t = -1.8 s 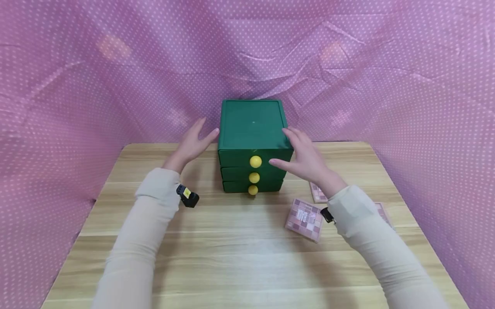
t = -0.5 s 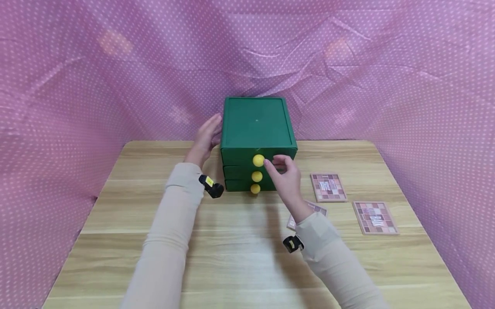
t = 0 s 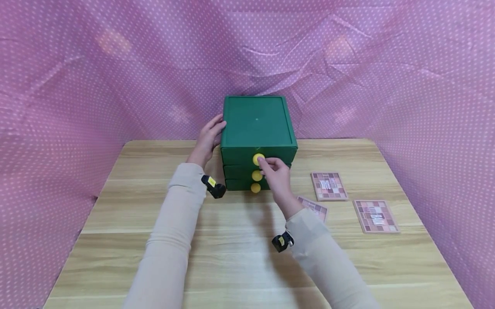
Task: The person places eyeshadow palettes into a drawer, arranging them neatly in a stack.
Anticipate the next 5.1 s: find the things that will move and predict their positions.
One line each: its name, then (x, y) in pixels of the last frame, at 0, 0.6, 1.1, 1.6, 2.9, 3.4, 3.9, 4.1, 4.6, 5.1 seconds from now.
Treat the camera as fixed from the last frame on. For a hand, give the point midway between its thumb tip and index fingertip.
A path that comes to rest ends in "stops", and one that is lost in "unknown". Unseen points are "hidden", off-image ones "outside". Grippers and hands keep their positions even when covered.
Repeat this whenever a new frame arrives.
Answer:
green plastic drawer with yellow knob: (259, 156) (259, 156) (259, 159) (260, 164) (261, 172) (262, 175) (262, 179) (261, 181) stops
right hand: (257, 159) (254, 161) (255, 164) (256, 170) (258, 188) (259, 194) (259, 205) (259, 208) (260, 210) (269, 221)

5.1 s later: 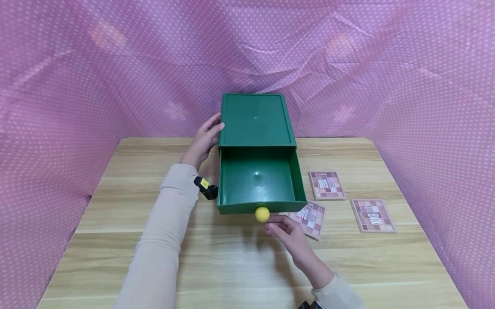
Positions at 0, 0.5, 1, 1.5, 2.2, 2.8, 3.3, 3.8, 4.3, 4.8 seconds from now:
pink checkered eyeshadow palette: (307, 218) (307, 218) (307, 218) (302, 221) (302, 222) (303, 223) (309, 222) (322, 208) (331, 187) (336, 172)
right hand: (265, 222) (289, 219) (313, 214) (311, 221) (311, 224) (311, 225) (317, 224) (329, 211) (343, 192) (349, 176)

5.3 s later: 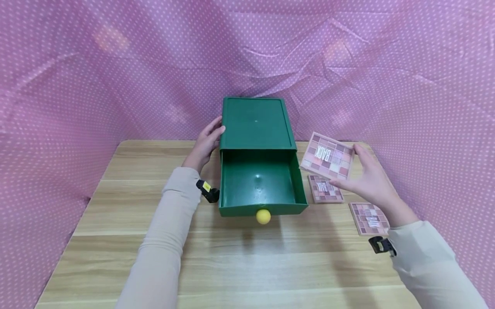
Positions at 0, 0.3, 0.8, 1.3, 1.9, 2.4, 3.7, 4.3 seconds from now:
pink checkered eyeshadow palette: (327, 157) (309, 155) (280, 167) (262, 178) (250, 180) (246, 184) (244, 188) (244, 188)
right hand: (337, 161) (319, 159) (290, 167) (272, 176) (260, 177) (254, 180) (254, 177) (272, 157)

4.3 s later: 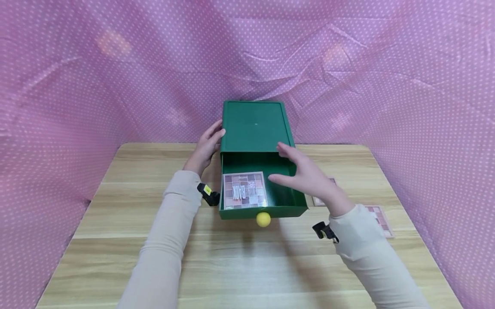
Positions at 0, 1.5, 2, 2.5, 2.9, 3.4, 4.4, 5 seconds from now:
pink checkered eyeshadow palette: (323, 192) (323, 192) (323, 192) (320, 189) (321, 190) (320, 188) (321, 174) (323, 156)
right hand: (271, 159) (327, 173) (323, 187) (321, 197) (322, 200) (323, 200) (331, 184) (332, 169)

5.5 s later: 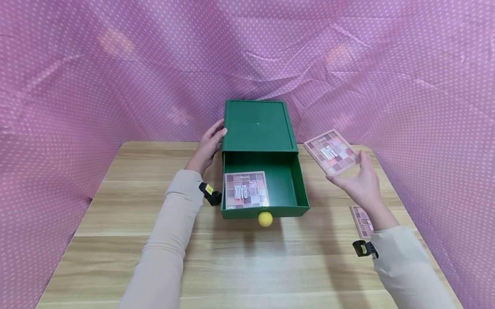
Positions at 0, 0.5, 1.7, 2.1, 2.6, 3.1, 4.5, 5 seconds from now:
pink checkered eyeshadow palette: (332, 154) (319, 153) (264, 175) (258, 181) (251, 183) (250, 187) (247, 191) (247, 191)
right hand: (339, 163) (325, 166) (280, 177) (273, 181) (264, 181) (263, 183) (293, 173) (321, 171)

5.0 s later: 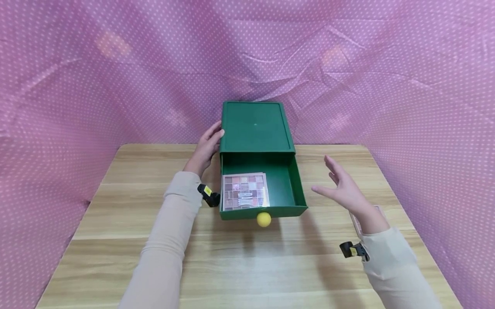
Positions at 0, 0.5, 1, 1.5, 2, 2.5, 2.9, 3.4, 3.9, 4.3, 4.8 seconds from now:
pink checkered eyeshadow palette: (368, 221) (368, 221) (368, 221) (368, 221) (365, 217) (365, 219) (361, 219) (350, 210) (342, 194) (342, 190) (343, 184)
right hand: (316, 170) (340, 183) (358, 205) (367, 223) (368, 230) (369, 232) (363, 228) (356, 218) (348, 207) (351, 197) (346, 191)

